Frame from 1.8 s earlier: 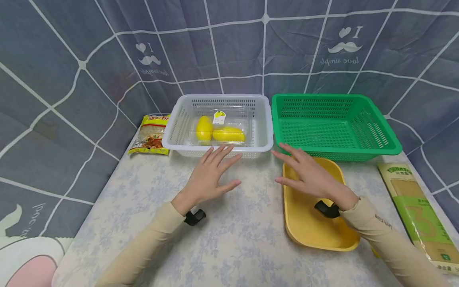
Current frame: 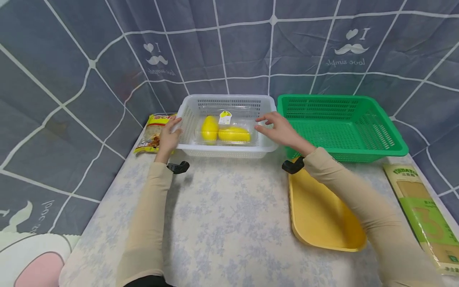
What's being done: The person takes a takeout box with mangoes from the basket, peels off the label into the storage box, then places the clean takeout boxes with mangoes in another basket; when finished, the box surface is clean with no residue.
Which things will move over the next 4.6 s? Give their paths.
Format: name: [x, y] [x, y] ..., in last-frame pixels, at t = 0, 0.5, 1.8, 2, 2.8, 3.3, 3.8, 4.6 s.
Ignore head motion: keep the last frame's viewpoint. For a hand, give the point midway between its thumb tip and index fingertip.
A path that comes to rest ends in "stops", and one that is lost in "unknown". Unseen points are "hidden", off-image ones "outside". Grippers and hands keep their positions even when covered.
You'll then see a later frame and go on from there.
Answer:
clear plastic takeout box with mangoes: [227, 127] [226, 127] [231, 125] [233, 123] [246, 116] [258, 141] [251, 181] [235, 187]
white and yellow mango label sticker: [225, 118] [225, 118] [228, 116] [230, 112] [247, 104] [260, 130] [250, 170] [231, 179]
right hand: [253, 125] [240, 121] [244, 122] [247, 118] [274, 113] [293, 143] [286, 178] [259, 187]

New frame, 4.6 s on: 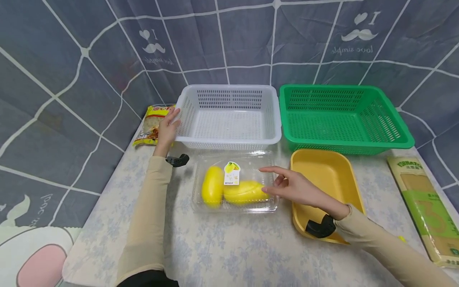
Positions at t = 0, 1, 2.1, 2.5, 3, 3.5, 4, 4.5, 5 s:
white and yellow mango label sticker: [232, 174] [233, 174] [233, 174] [233, 174] [233, 175] [233, 174] [233, 176] [233, 178] [260, 170]
left hand: [176, 113] [211, 162] [222, 178] stops
right hand: [260, 181] [260, 185] [247, 164] [233, 166] [230, 171] [231, 169] [232, 169] [234, 177] [262, 172]

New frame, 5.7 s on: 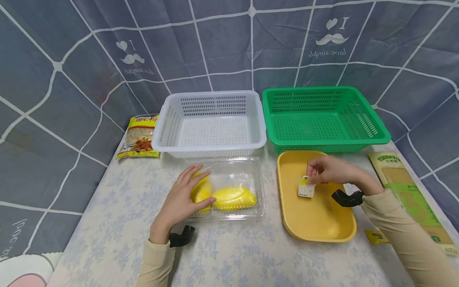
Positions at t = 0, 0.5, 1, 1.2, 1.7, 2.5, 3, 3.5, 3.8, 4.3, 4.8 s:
clear plastic takeout box with mangoes: [224, 189] [224, 189] [224, 189] [224, 189] [224, 189] [224, 189] [224, 189] [222, 189] [222, 189] [230, 190] [266, 117]
right hand: [307, 183] [301, 185] [299, 182] [298, 172] [362, 111] [377, 112] [373, 112] unknown

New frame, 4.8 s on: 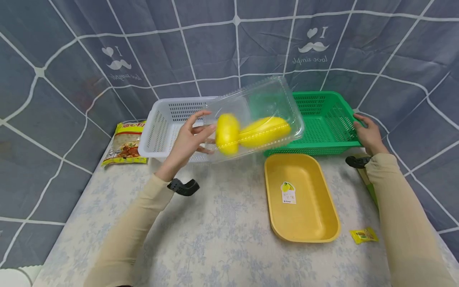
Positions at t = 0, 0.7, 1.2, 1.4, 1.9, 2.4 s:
clear plastic takeout box with mangoes: [251, 121] [294, 106] [301, 122] [304, 124] stops
left hand: [210, 119] [267, 100] [280, 109] [282, 111] [282, 113] [280, 115]

